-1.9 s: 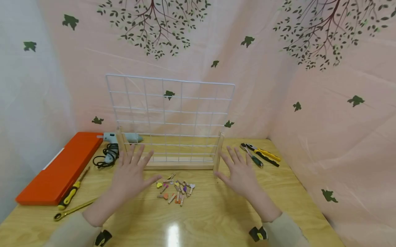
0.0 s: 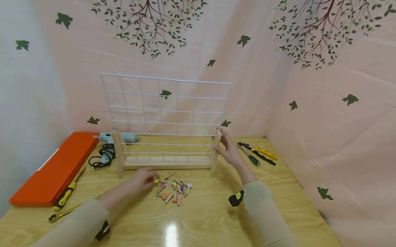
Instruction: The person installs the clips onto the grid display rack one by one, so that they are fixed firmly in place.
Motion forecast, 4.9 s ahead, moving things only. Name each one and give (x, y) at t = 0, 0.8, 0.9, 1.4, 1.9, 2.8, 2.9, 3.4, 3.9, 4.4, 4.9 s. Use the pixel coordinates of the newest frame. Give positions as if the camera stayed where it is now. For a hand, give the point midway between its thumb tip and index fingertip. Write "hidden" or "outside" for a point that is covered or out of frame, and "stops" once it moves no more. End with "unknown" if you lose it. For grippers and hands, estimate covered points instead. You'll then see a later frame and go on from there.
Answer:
yellow heart clip: (157, 180) (123, 140) (115, 133) (104, 122) (109, 122) stops
pink heart clip: (161, 188) (161, 188) (161, 188) (161, 188) (161, 188) (161, 188) (161, 188) (163, 186) (156, 173) (127, 140) (99, 117)
left hand: (158, 180) (120, 139) (114, 133) (100, 121) (106, 122) (160, 175) (163, 181) (166, 187) (159, 173) (130, 142) (97, 114)

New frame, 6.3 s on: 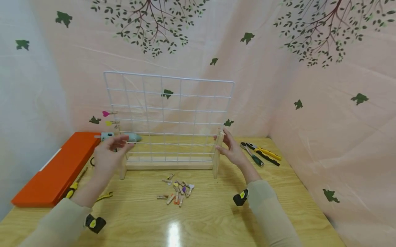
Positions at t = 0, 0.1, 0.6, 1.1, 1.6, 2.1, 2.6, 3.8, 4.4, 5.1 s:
orange heart clip: (163, 198) (163, 198) (163, 198) (164, 196) (157, 179) (124, 127) (103, 100) stops
left hand: (132, 141) (143, 151) (169, 191) (170, 196) (160, 178) (121, 123) (97, 98) (143, 137) (176, 195) (175, 201)

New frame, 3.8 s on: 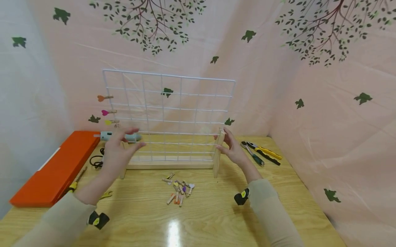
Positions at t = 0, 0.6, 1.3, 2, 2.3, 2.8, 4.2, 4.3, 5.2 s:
orange heart clip: (171, 198) (171, 198) (172, 196) (155, 169) (132, 130) (93, 87) (100, 82) stops
left hand: (143, 137) (176, 195) (175, 201) (155, 168) (129, 129) (84, 81) (143, 131) (153, 144) (172, 185)

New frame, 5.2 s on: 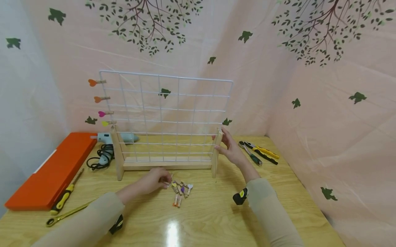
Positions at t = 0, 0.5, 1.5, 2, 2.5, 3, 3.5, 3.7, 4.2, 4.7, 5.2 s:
white heart clip: (166, 182) (167, 177) (106, 66) (114, 68) stops
yellow heart clip: (171, 176) (171, 176) (171, 176) (171, 176) (171, 176) (171, 176) (171, 176) (171, 176) (171, 178) (168, 165) (148, 102)
left hand: (170, 185) (171, 178) (105, 57) (114, 58) (116, 61) (145, 102) (172, 168) (174, 175) (175, 183) (171, 165) (151, 97)

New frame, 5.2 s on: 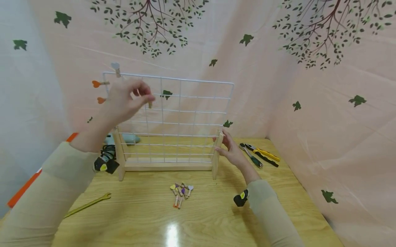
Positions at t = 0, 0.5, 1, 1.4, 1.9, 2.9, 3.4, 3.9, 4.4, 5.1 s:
yellow heart clip: (150, 102) (136, 68) stops
pale yellow heart clip: (173, 189) (173, 189) (173, 189) (173, 189) (173, 189) (173, 188) (171, 174) (165, 128) (149, 68) (154, 73)
left hand: (153, 98) (138, 60) (138, 66) (137, 60) (171, 139) (175, 190) (174, 175) (167, 128) (151, 58) (156, 66)

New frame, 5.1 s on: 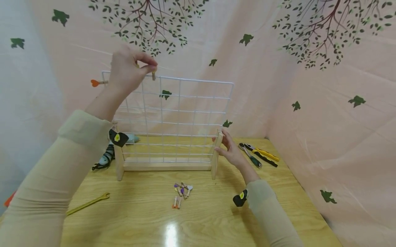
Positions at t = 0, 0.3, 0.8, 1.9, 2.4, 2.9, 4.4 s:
orange heart clip: (174, 203) (174, 203) (174, 203) (175, 204) (173, 184) (170, 127) (172, 74)
left hand: (156, 65) (159, 68) (176, 138) (179, 209) (176, 185) (175, 129) (178, 69)

